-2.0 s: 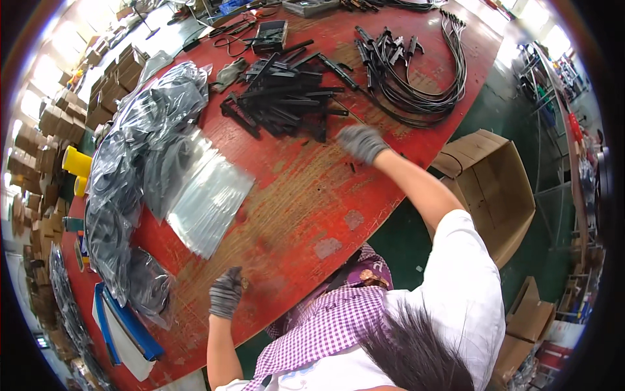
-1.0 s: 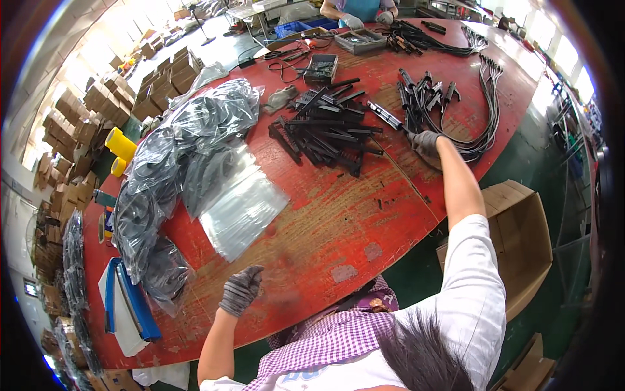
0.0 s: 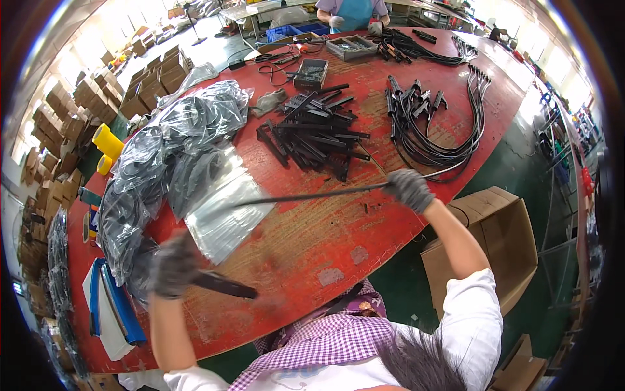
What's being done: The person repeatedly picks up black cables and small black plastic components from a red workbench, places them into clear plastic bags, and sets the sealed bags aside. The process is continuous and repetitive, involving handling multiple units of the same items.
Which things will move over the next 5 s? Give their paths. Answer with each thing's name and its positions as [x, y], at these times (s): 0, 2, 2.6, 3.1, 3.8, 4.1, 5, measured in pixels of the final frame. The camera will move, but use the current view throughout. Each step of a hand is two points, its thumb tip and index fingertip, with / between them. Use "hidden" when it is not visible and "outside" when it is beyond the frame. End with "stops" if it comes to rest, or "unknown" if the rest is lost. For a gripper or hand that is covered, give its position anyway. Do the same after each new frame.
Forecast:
black cable with clamp: [283, 198] [268, 277] [271, 279] [270, 285] [275, 285] [274, 286] [269, 295]
black plastic brush: hidden hidden hidden hidden [303, 149] [266, 181] [240, 297]
left hand: [169, 232]/[167, 234] [310, 303]/[299, 303] [252, 290]/[220, 280] [265, 290]/[238, 276] [267, 293]/[244, 277] [267, 294]/[244, 278] [247, 310]/[231, 300]
right hand: [383, 190]/[391, 185] [300, 242]/[300, 235] [309, 262]/[304, 246] [301, 267]/[296, 252] [317, 150]/[323, 143] [315, 184]/[309, 180] [230, 208]/[229, 199]

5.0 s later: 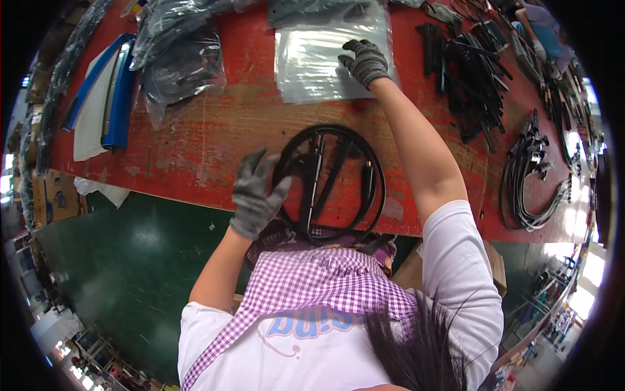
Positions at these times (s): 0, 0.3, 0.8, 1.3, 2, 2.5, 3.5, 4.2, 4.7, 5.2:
black cable with clamp: [328, 184] [328, 184] [328, 184] [328, 184] [328, 184] [315, 191] [185, 60] [183, 67] stops
black plastic brush: [332, 176] [332, 176] [332, 176] [332, 176] [332, 176] [309, 196] [184, 56] hidden hidden hidden
clear plastic bag: [330, 65] [329, 65] [330, 66] [331, 78] [351, 162] [313, 195] [184, 62] [183, 73] stops
black cable with clamp: hidden hidden hidden hidden hidden hidden hidden [508, 186] [487, 224] [425, 104]
left hand: [284, 181]/[275, 158] [264, 182]/[258, 168] [305, 99]/[301, 97] [308, 91]/[309, 86] [276, 187]/[280, 173] [257, 254]/[265, 244] [214, 94]/[217, 89] [315, 151]/[317, 147] [488, 188]/[486, 175] [221, 40]/[224, 32]
right hand: [339, 59]/[344, 50] [339, 50]/[344, 49] [351, 70]/[358, 71] [350, 104]/[354, 90] [369, 233]/[359, 211] [394, 235]/[383, 218] [291, 193]/[289, 186] [505, 167]/[505, 162] [500, 231]/[503, 224] [486, 193]/[492, 192]

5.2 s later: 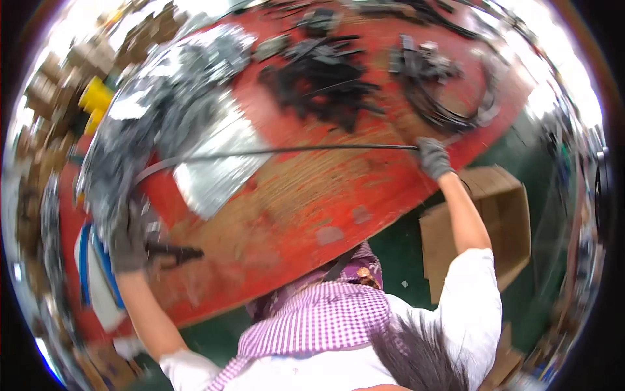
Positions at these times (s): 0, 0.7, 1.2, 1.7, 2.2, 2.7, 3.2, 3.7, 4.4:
black cable with clamp: [278, 151] [238, 249] [182, 246] [239, 194] [264, 231] [265, 234] [268, 249] stops
black plastic brush: hidden hidden hidden hidden hidden hidden hidden [295, 178] [286, 251]
left hand: [138, 210]/[138, 202] [195, 205]/[204, 229] [134, 207]/[151, 220] [245, 227]/[235, 219] [274, 239]/[247, 227] [261, 233]/[232, 215] [260, 251]/[234, 235] [263, 251]/[235, 235] [266, 253]/[240, 234]
right hand: [409, 153]/[413, 147] [299, 182]/[302, 166] [277, 230]/[281, 218] [268, 152]/[244, 175] [298, 204]/[295, 187] [291, 204]/[282, 184] [308, 152]/[308, 148] [300, 188]/[287, 184] [228, 169]/[226, 165]

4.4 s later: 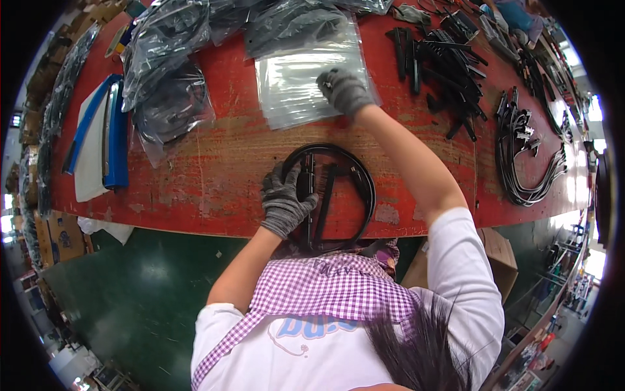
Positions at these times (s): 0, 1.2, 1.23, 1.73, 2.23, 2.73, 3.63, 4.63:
black cable with clamp: [326, 196] [332, 204] [332, 204] [332, 204] [332, 204] [332, 204] [341, 230] hidden
clear plastic bag: [312, 86] [309, 83] [309, 84] [311, 90] [318, 88] [333, 99] [327, 204] hidden
left hand: [313, 198]/[296, 165] [310, 153]/[304, 144] [305, 139]/[303, 136] [295, 120]/[280, 113] [291, 111]/[292, 107] [290, 139]/[303, 118] [211, 186]/[224, 172] [295, 191]/[301, 184]
right hand: [322, 94]/[320, 88] [313, 63]/[320, 62] [313, 62]/[320, 62] [331, 80]/[340, 83] [325, 119]/[326, 101] [374, 156]/[374, 131] [450, 173]/[432, 146] [495, 145]/[500, 144]

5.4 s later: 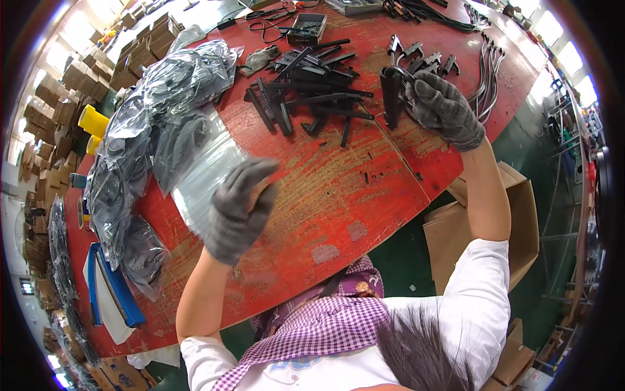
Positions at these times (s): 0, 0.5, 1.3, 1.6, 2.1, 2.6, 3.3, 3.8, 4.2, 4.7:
black cable with clamp: [415, 93] [400, 145] [275, 181] [219, 238] [205, 268] [166, 276] [253, 250] [253, 254] [261, 256] [266, 269]
left hand: [271, 186]/[274, 167] [281, 217]/[283, 202] [149, 231]/[157, 239] [120, 245]/[131, 242] [142, 255]/[144, 276] [138, 237]/[154, 245] [287, 286]/[277, 286] [220, 270]/[191, 271] [252, 248]/[230, 229] [256, 271]/[230, 265]
right hand: [423, 85]/[410, 89] [417, 141]/[418, 140] [405, 163]/[406, 163] [323, 240]/[329, 233] [319, 178]/[319, 168] [193, 261]/[193, 244] [277, 208]/[280, 210] [277, 227]/[271, 208] [279, 230]/[268, 216] [284, 126]/[295, 114]

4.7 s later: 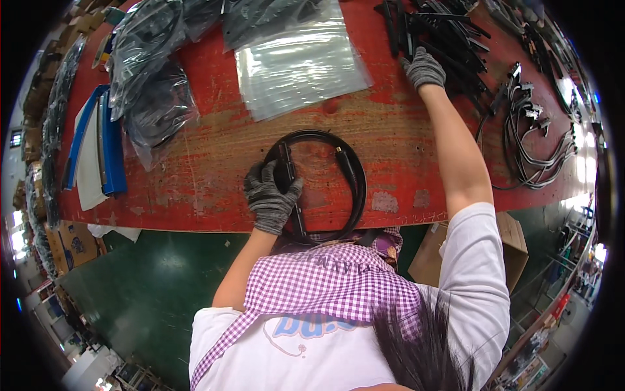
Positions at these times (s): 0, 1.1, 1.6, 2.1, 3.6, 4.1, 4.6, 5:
black cable with clamp: [313, 187] [317, 193] [310, 194] [310, 194] [310, 194] [215, 265] [103, 52] hidden
black plastic brush: [409, 39] [315, 192] [315, 192] [315, 192] [315, 192] [244, 238] [108, 49] hidden
clear plastic bag: hidden [300, 69] [294, 77] [287, 74] [311, 177] [219, 271] [96, 53] hidden
left hand: [298, 182]/[272, 162] [304, 188]/[285, 162] [251, 199]/[244, 188] [283, 88]/[297, 91] [263, 229]/[263, 217] [148, 272]/[139, 253] [69, 130]/[64, 123] [254, 177]/[255, 169]
right hand: [403, 58]/[418, 56] [330, 97]/[333, 95] [296, 59]/[297, 55] [291, 66]/[301, 61] [355, 240]/[339, 228] [380, 205]/[347, 182] [148, 40]/[149, 31] [424, 134]/[426, 134]

